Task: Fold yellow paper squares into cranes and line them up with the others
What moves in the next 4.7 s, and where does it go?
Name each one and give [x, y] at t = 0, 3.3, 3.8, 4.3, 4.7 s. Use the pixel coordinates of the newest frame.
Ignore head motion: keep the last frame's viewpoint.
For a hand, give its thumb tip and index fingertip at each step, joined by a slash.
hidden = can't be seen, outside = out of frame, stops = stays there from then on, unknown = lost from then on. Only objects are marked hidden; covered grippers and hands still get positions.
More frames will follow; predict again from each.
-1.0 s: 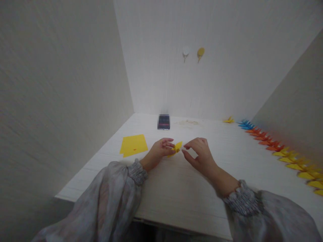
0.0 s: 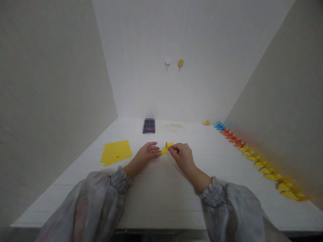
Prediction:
yellow paper crane: [167, 148] [209, 126] stops
left hand: [161, 153]/[157, 144] [175, 151]/[173, 148] [166, 154]/[166, 151] [130, 158]/[119, 150] [129, 156]/[126, 154]

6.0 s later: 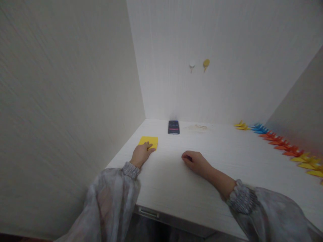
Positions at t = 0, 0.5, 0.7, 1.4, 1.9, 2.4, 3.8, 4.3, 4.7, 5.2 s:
yellow paper square: [150, 142] [163, 141] [168, 148] [169, 150] [170, 142] [178, 149] [182, 146] [180, 150] [187, 149] [186, 150]
yellow paper square: [148, 143] [162, 142] [167, 146] [167, 147] [163, 140] [148, 140] stops
left hand: [154, 148]/[152, 145] [158, 139]/[160, 143] [161, 140]/[164, 141] [161, 142]/[160, 144] [152, 138]/[153, 136] [151, 147]/[151, 149] [181, 136]/[184, 139] [179, 144]/[183, 143] [163, 135]/[160, 131] [159, 136]/[158, 135]
right hand: [185, 159]/[182, 160] [175, 149]/[176, 138] [173, 146]/[169, 144] [176, 147]/[175, 151] [180, 144]/[178, 145] [185, 154]/[183, 154] [185, 154]/[180, 153] [185, 151]/[184, 151] [189, 145]/[188, 149] [188, 147]/[187, 151]

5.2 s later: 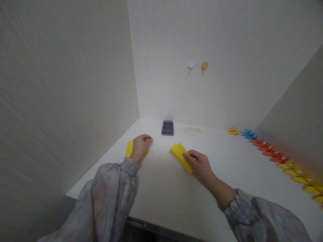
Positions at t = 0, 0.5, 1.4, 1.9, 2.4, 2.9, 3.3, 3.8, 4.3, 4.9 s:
yellow paper square: [181, 157] [182, 158] [185, 152] [184, 155] [184, 156] [185, 156] [184, 156] [182, 153] [185, 151] [185, 151]
left hand: [152, 139]/[151, 139] [143, 135]/[144, 135] [178, 145]/[177, 143] [184, 151]/[183, 150] [184, 151]/[183, 151] [182, 147]/[183, 151] [182, 146]/[184, 147] [177, 144]/[177, 144] [177, 146]/[175, 146] [177, 147]/[176, 145]
right hand: [185, 154]/[183, 158] [185, 155]/[183, 160] [189, 152]/[186, 155] [186, 151]/[186, 152] [186, 152]/[186, 154] [187, 152]/[186, 154] [187, 152]/[187, 154] [185, 154]/[186, 154] [194, 150]/[193, 150] [193, 149]/[194, 150]

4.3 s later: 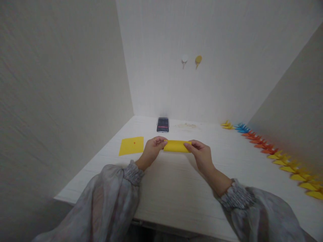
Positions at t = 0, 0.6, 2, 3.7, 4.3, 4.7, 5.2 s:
yellow paper square: [177, 146] [177, 146] [177, 146] [172, 159] stops
right hand: [186, 144]/[186, 145] [185, 144]/[186, 145] [186, 144]/[186, 145] [184, 164]/[181, 167] [182, 167]/[177, 166] stops

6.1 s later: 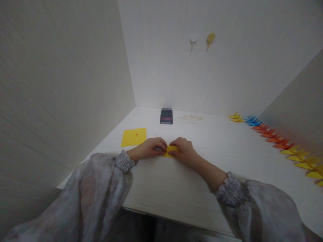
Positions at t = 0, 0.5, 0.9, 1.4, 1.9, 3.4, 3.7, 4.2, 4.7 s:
yellow paper square: [171, 151] [171, 150] [170, 149] [171, 148] [179, 152] [182, 156] stops
left hand: [165, 154]/[167, 153] [165, 155]/[167, 153] [167, 151]/[167, 144] [170, 148]/[167, 142] [172, 151]/[168, 142] [172, 150]/[170, 142] [172, 150]/[170, 142] [172, 152]/[170, 144] [169, 155]/[170, 155]
right hand: [169, 152]/[170, 146] [170, 152]/[170, 146] [169, 151]/[170, 146] [171, 147]/[173, 146] [174, 144]/[174, 142] [173, 149]/[175, 150] [173, 149]/[175, 150] [173, 150]/[175, 151] [171, 151]/[173, 153]

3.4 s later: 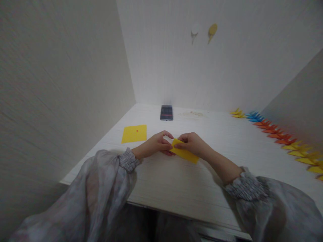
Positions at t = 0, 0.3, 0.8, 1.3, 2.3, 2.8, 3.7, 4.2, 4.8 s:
yellow paper square: [184, 153] [184, 153] [183, 153] [182, 154] [172, 151] [177, 153] [176, 151] stops
left hand: [174, 147]/[172, 139] [174, 147]/[172, 139] [174, 148]/[172, 141] [171, 152]/[172, 151] [171, 154]/[173, 148] [171, 155]/[172, 147] [171, 153]/[177, 145] [176, 150]/[175, 147] [174, 147]/[173, 142]
right hand: [175, 145]/[177, 147] [175, 146]/[177, 147] [175, 147]/[177, 148] [172, 148]/[175, 149] [176, 162]/[172, 153] [182, 164]/[179, 152] [183, 167]/[177, 156] stops

